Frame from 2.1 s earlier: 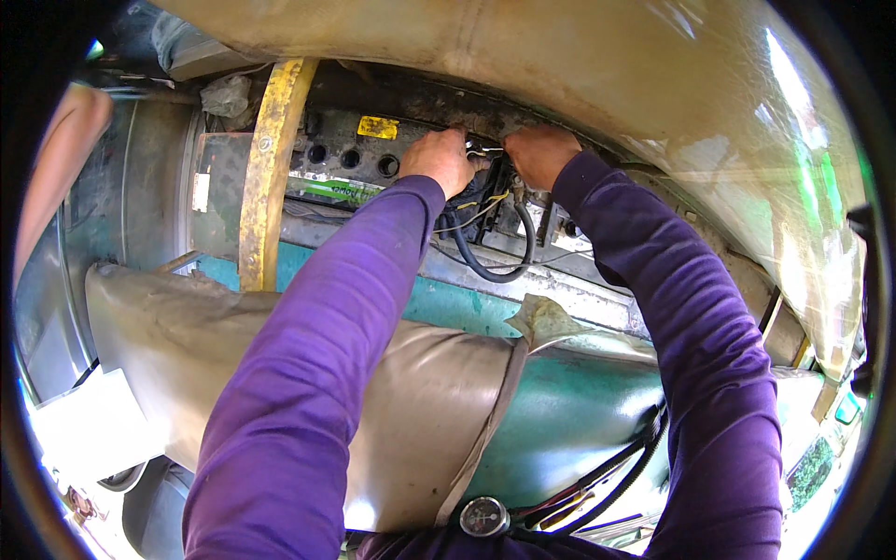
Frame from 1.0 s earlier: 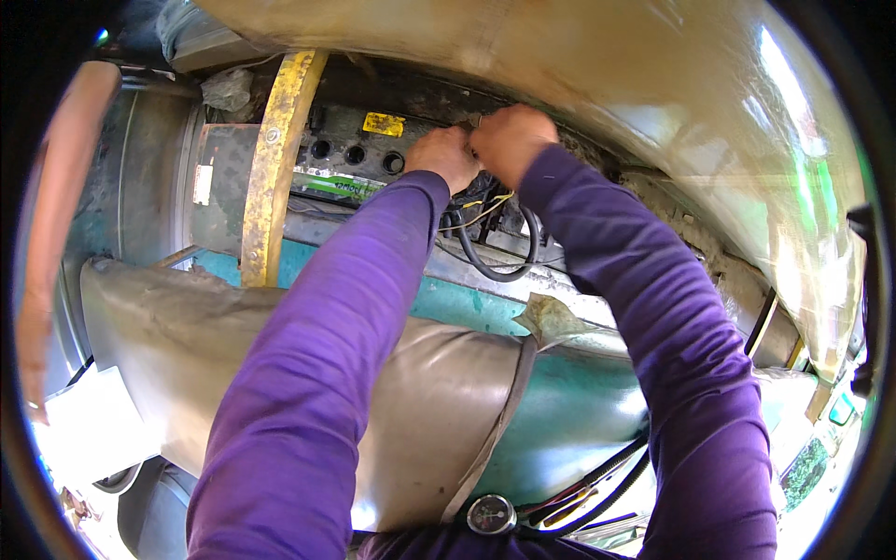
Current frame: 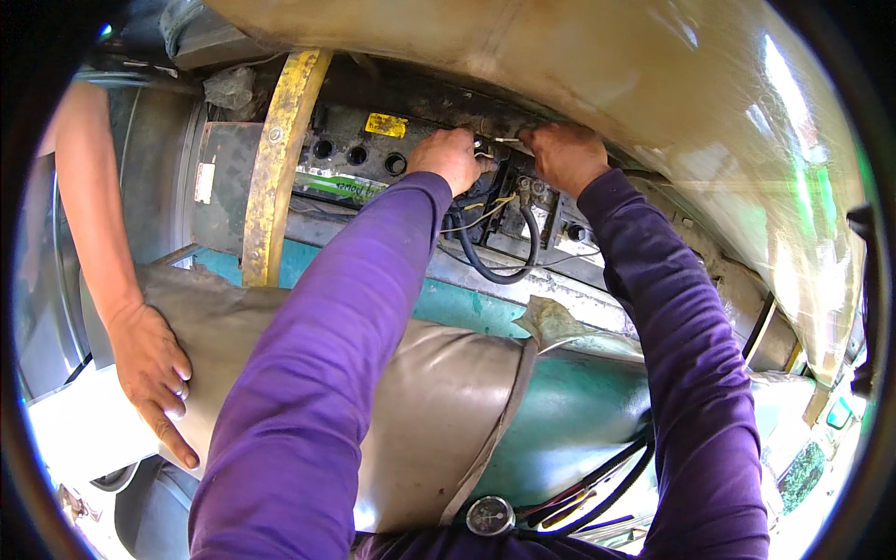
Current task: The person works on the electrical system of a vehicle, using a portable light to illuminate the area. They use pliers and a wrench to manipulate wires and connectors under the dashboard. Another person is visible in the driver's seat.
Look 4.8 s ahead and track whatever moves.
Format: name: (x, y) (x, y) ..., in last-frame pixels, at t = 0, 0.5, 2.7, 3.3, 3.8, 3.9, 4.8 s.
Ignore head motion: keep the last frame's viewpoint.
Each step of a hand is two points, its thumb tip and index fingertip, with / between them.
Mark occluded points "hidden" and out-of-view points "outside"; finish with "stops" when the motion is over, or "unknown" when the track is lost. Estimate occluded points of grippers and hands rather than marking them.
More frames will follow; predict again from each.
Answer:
silver open-end wrench: (507, 141) hidden hidden (542, 182) (574, 167) (573, 167) (646, 307)
brass battery terminal clamp: (480, 148) (481, 147) (478, 152) (475, 157) (463, 155) (466, 149) (340, 516)
left hand: (494, 169)/(466, 146) (487, 163)/(466, 147) (490, 174)/(460, 155) (480, 174)/(467, 140) (470, 166)/(458, 140) (471, 160)/(459, 134) (348, 527)/(329, 513)
right hand: (540, 155)/(536, 153) (506, 154)/(505, 152) (500, 154)/(488, 146) (583, 215)/(575, 203) (602, 200)/(594, 184) (600, 201)/(593, 185) (688, 341)/(694, 279)

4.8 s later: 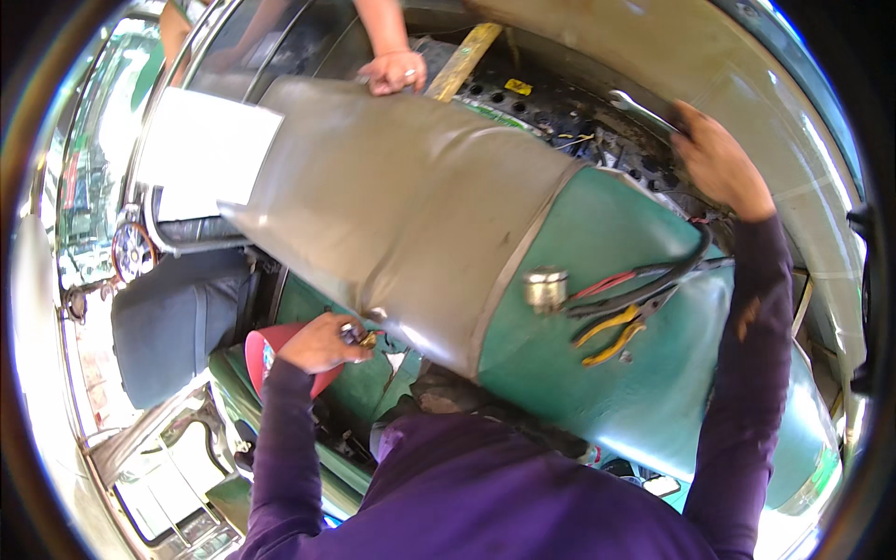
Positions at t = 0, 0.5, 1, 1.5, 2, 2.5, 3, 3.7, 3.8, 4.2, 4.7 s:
silver open-end wrench: (647, 115) (609, 410) (649, 383) (650, 378) (644, 375) (635, 380) (656, 222) (601, 110) (593, 107) (580, 107) (579, 111)
brass battery terminal clamp: (368, 339) (375, 330) (388, 313) (388, 313) (388, 313) hidden hidden hidden hidden hidden hidden
brass battery terminal clamp: hidden (441, 338) (443, 339) (444, 340) (421, 349) (383, 362) (483, 196) (571, 115) (570, 116) (573, 128) (568, 129)
small black flashlight: (349, 333) hidden hidden hidden hidden (350, 376) (426, 202) (559, 101) (557, 103) (562, 115) (556, 115)
left hand: (369, 354)/(356, 341) (382, 333)/(370, 329) (435, 346)/(433, 335) (438, 351)/(436, 339) (438, 345)/(436, 337) (384, 378)/(372, 357) (474, 223)/(465, 194) (569, 119)/(565, 110) (569, 119)/(565, 110) (567, 127)/(565, 116) (563, 127)/(560, 115)
right hand: (680, 135)/(672, 105) (609, 432)/(612, 418) (651, 407)/(650, 402) (652, 401)/(649, 398) (646, 401)/(643, 397) (637, 406)/(635, 397) (657, 270)/(664, 255) (603, 126)/(612, 132) (589, 121)/(604, 130) (576, 127)/(590, 128) (574, 131)/(585, 131)

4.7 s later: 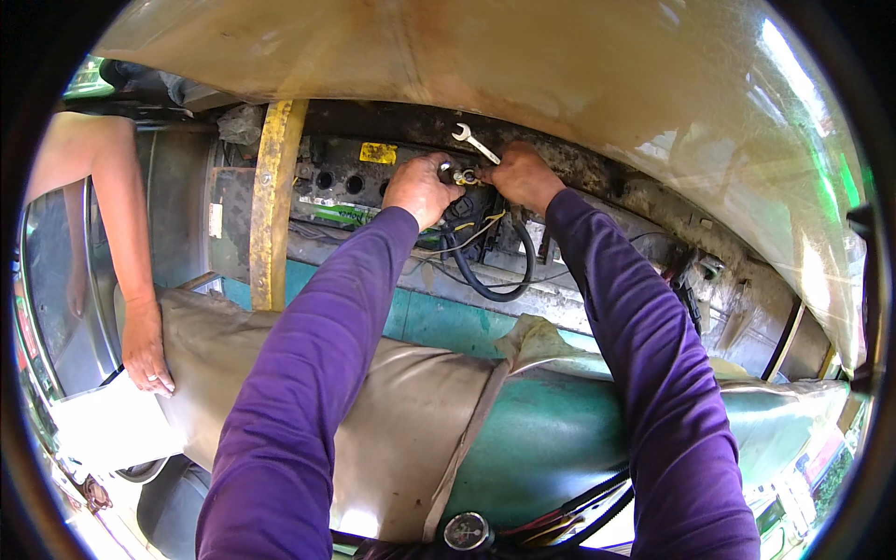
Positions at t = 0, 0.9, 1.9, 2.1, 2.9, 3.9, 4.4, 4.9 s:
silver open-end wrench: (477, 144) (471, 150) (495, 196) (500, 164) (488, 173) (486, 158) (488, 153) (496, 146)
left hand: (459, 190)/(451, 165) (462, 189)/(453, 169) (469, 190)/(456, 170) (470, 189)/(456, 171) (469, 194)/(451, 174) (474, 200)/(456, 179) (478, 201)/(456, 179) (479, 206)/(456, 185)
right hand: (477, 182)/(492, 170) (478, 174)/(493, 164) (507, 213)/(513, 200) (519, 214)/(522, 193) (515, 218)/(517, 197) (519, 206)/(526, 200) (525, 207)/(532, 198) (524, 214)/(535, 209)

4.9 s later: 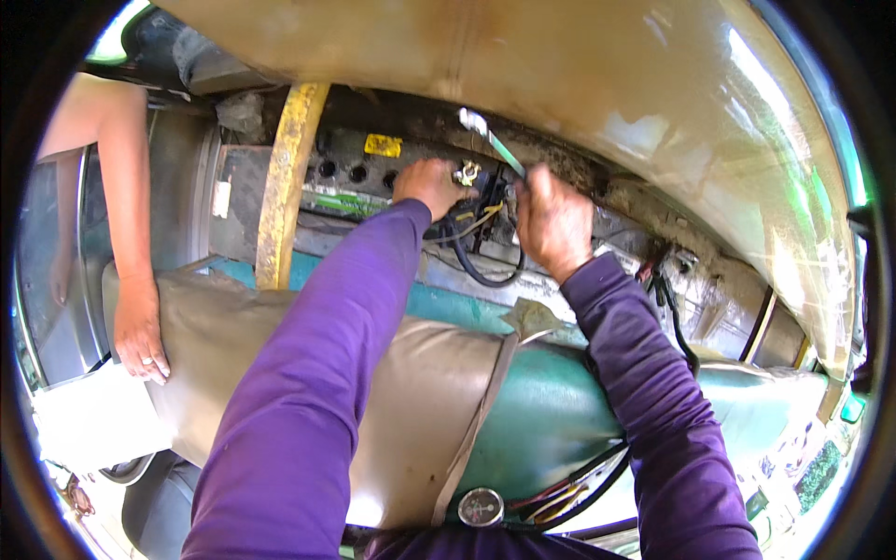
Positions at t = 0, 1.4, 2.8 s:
silver open-end wrench: (497, 144) (496, 191) (504, 151)

